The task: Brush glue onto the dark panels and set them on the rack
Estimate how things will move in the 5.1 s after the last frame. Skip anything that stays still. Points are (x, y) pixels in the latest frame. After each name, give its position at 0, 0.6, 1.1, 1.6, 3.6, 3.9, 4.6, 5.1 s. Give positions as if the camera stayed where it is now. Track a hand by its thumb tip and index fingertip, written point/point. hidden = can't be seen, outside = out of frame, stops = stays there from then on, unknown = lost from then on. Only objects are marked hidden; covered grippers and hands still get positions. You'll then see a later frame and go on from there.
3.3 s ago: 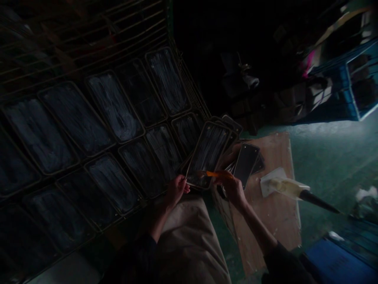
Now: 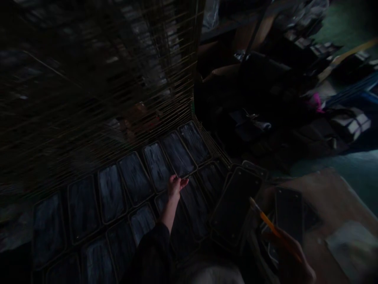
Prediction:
orange-handled glue brush: (266, 220) (264, 191) (249, 235) (254, 223) outside outside (298, 213) (258, 218)
dark rounded rectangular panel: (236, 204) (236, 204) (240, 204) (240, 205) hidden (248, 211) (245, 207) (241, 206)
left hand: (180, 177)/(177, 174) (217, 228)/(211, 225) (218, 226)/(213, 231) (221, 229)/(215, 230) unknown
right hand: (276, 245)/(274, 230) (271, 206)/(263, 198) (257, 255)/(249, 242) (260, 242)/(252, 231) outside outside (313, 231)/(305, 219) (268, 238)/(260, 228)

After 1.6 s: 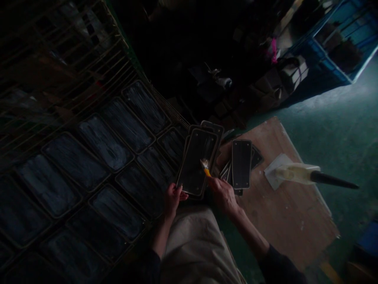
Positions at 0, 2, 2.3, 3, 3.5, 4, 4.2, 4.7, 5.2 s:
orange-handled glue brush: (208, 173) (303, 185) (301, 185) (238, 155) (210, 168) (204, 165) (210, 140) (193, 196) (195, 152)
right hand: (212, 185)/(206, 180) (309, 187)/(306, 186) (312, 186)/(305, 188) (247, 165)/(243, 159) (216, 180)/(211, 176) (214, 169)/(209, 165) (217, 148)/(213, 142) (201, 202)/(196, 198) (199, 164)/(193, 159)

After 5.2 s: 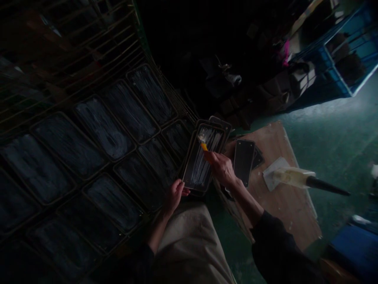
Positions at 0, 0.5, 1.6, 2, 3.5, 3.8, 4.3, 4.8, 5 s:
orange-handled glue brush: (205, 148) (198, 192) (221, 144) (242, 144) (242, 161) (222, 156) (203, 145) (193, 197) (199, 189)
dark rounded rectangular panel: (203, 158) (203, 157) (203, 158) (205, 159) (160, 95) (156, 94) stops
left hand: (185, 182)/(185, 183) (185, 182)/(185, 185) (189, 181)/(186, 180) (191, 183)/(190, 178) (168, 117)/(163, 114) (175, 143)/(171, 141) (184, 185)/(178, 187) (181, 187)/(178, 187) (182, 188)/(180, 187)
right hand: (209, 160)/(203, 154) (209, 201)/(204, 196) (229, 153)/(223, 146) (248, 158)/(247, 150) (248, 176)/(248, 165) (228, 171)/(224, 163) (206, 157)/(201, 151) (200, 210)/(194, 205) (209, 191)/(204, 188)

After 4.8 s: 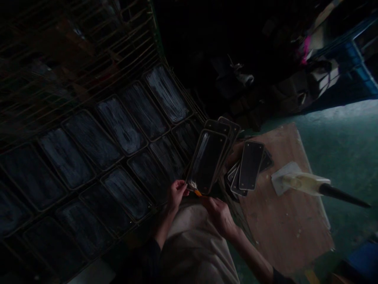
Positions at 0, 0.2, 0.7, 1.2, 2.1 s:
orange-handled glue brush: (198, 193) (205, 186) (218, 146) (224, 163) (220, 184)
right hand: (205, 206)/(199, 201) (215, 189)/(209, 186) (222, 158)/(217, 152) (233, 176)/(226, 170) (229, 188)/(222, 185)

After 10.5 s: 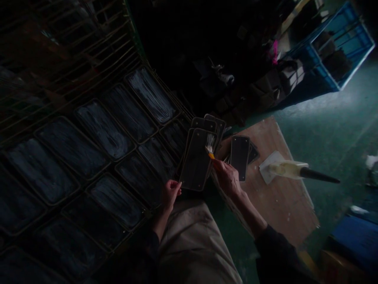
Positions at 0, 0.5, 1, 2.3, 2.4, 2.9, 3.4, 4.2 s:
orange-handled glue brush: (211, 156) (204, 169) (199, 174) (191, 193) (196, 193) (207, 182) (207, 191) (208, 140)
right hand: (216, 168)/(211, 163) (210, 180)/(205, 176) (204, 186)/(200, 182) (199, 204)/(194, 199) (205, 201)/(201, 196) (212, 194)/(208, 188) (217, 199)/(211, 194) (215, 151)/(208, 146)

